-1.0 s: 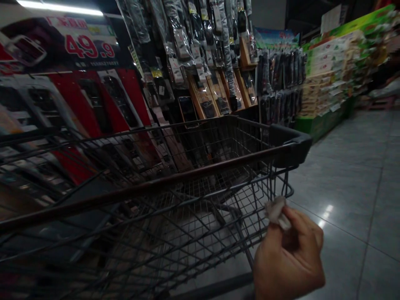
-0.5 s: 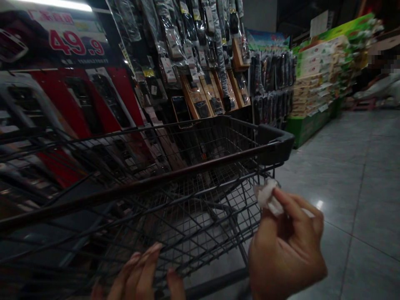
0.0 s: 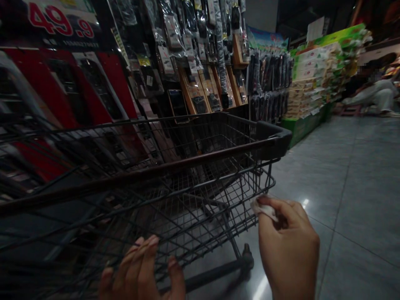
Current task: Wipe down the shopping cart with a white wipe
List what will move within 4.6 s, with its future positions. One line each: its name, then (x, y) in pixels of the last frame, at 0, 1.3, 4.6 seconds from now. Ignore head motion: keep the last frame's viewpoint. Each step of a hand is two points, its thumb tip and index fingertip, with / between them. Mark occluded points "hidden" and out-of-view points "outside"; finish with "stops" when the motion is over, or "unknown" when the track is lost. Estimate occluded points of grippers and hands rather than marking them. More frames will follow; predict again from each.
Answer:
crumpled white wipe: (264, 209) (269, 207) (215, 196)
left hand: (170, 255)/(155, 244) (168, 258)/(159, 247) (157, 234)/(133, 208)
right hand: (265, 207)/(259, 202) (262, 202)/(260, 200) (211, 215)/(209, 198)

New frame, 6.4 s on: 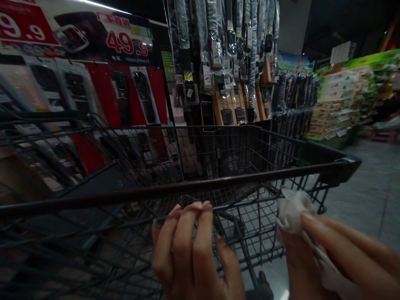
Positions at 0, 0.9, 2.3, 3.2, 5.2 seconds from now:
crumpled white wipe: (295, 213) (321, 201) (305, 188) hidden (229, 206)
right hand: (270, 229)/(269, 216) (303, 206)/(306, 195) (304, 192)/(304, 184) unknown

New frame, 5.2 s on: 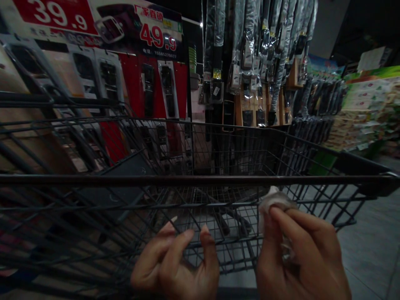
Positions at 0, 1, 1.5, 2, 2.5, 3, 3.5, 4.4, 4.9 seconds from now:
crumpled white wipe: (275, 205) (238, 217) (233, 200) (244, 213) (241, 203) (288, 203) (272, 200) (304, 242) (271, 180)
right hand: (270, 218)/(264, 211) (244, 229)/(239, 218) (236, 219)/(224, 204) (240, 237)/(229, 219) (242, 221)/(232, 213) (282, 212)/(280, 208) (275, 213)/(275, 203) (312, 262)/(302, 246) (280, 197)/(268, 177)

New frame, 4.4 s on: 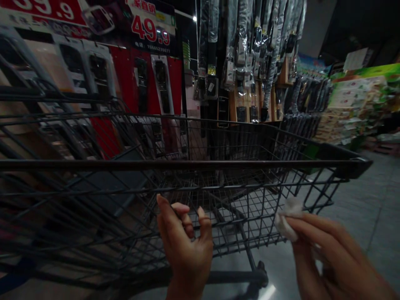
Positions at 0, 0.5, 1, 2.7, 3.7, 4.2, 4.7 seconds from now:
crumpled white wipe: (288, 217) (260, 163) (217, 201) (240, 228) (269, 232) (248, 210) (311, 224)
left hand: (199, 208)/(160, 193) (199, 207)/(160, 191) (201, 209)/(159, 191) (202, 210)/(161, 195) (204, 217)/(166, 195) (206, 212)/(166, 193) (205, 212)/(165, 192)
right hand: (295, 232)/(286, 220) (268, 178)/(258, 160) (228, 217)/(212, 208) (232, 240)/(228, 226) (261, 238)/(262, 230) (252, 217)/(249, 216) (283, 228)/(288, 215)

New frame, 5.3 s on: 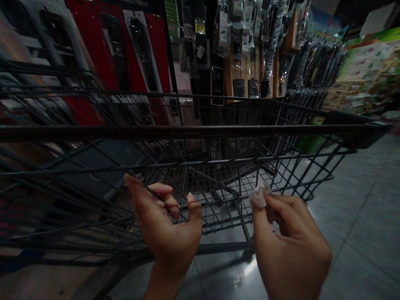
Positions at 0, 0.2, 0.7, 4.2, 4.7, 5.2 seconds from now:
crumpled white wipe: (259, 196) (294, 206) (271, 181) (364, 184) (321, 179) (376, 182)
right hand: (261, 198)/(257, 197) (293, 206)/(288, 205) (271, 187)/(270, 184) (362, 195)/(350, 176) (329, 188)/(310, 177) (374, 194)/(358, 175)

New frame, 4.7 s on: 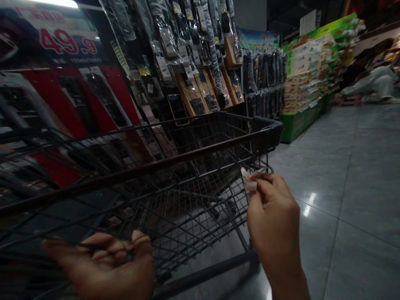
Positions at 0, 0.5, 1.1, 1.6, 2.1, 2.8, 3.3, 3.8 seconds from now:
crumpled white wipe: (250, 180) (269, 177) (245, 183) (244, 201) (249, 211) (240, 207) (239, 212) (230, 216)
right hand: (255, 187)/(243, 180) (268, 188)/(260, 174) (247, 186)/(240, 186) (244, 206)/(236, 197) (250, 211)/(255, 205) (237, 209)/(236, 205) (236, 215)/(237, 203) (227, 213)/(226, 210)

